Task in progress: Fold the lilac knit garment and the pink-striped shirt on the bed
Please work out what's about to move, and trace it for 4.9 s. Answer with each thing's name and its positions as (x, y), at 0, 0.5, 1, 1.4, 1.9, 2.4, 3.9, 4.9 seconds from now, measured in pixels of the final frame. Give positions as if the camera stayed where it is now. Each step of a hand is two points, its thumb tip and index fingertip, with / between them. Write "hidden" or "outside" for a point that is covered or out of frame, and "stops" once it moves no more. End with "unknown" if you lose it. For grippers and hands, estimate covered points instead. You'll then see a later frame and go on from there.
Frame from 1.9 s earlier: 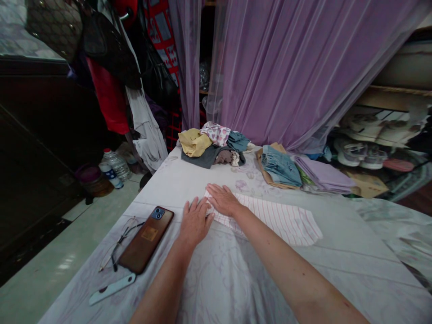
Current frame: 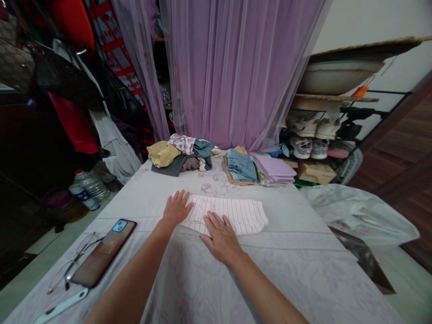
left hand: (191, 204)/(188, 194) (194, 211)/(193, 203) (208, 219)/(208, 208) (213, 218)/(212, 206) (212, 219)/(212, 206) (215, 221)/(212, 206) (209, 218)/(212, 208) (209, 229)/(211, 210)
right hand: (202, 235)/(202, 218) (222, 228)/(216, 225) (221, 229)/(216, 225) (232, 215)/(231, 205) (235, 214)/(237, 203) (234, 212)/(238, 201) (213, 236)/(212, 235) (214, 240)/(213, 238)

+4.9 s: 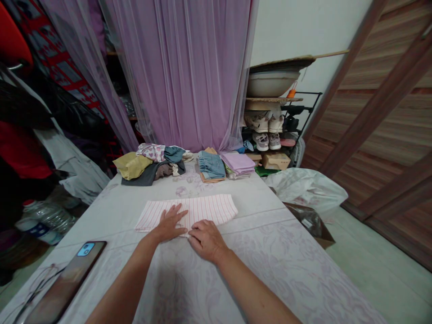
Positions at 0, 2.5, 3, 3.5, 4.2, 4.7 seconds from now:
pink-striped white garment: (190, 211) (190, 211) (190, 213) (201, 212) (209, 205) (221, 201)
left hand: (185, 230)/(187, 212) (145, 212)/(139, 214) (154, 209)/(147, 214) (177, 194)/(173, 195) (228, 201)/(227, 199) (224, 202)/(223, 204)
right hand: (190, 239)/(189, 238) (215, 219)/(213, 218) (224, 211)/(218, 206) (244, 204)/(239, 199) stops

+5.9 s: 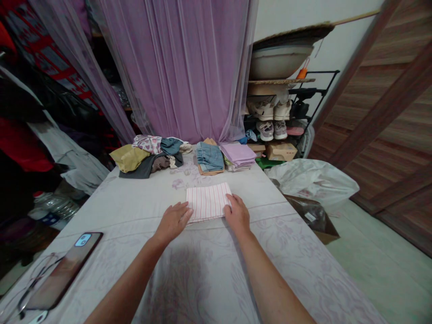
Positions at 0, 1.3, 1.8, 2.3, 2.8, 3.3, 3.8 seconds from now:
pink-striped white garment: (209, 201) (210, 198) (208, 199) (206, 202) (208, 200) (211, 196) (218, 201)
left hand: (191, 212)/(193, 208) (211, 209)/(207, 198) (200, 213)/(198, 200) unknown
right hand: (229, 206)/(226, 194) (228, 205)/(225, 197) (228, 205)/(225, 197) (231, 201)/(229, 194) (231, 203)/(230, 192) (226, 196)/(234, 175) (232, 198)/(230, 198)

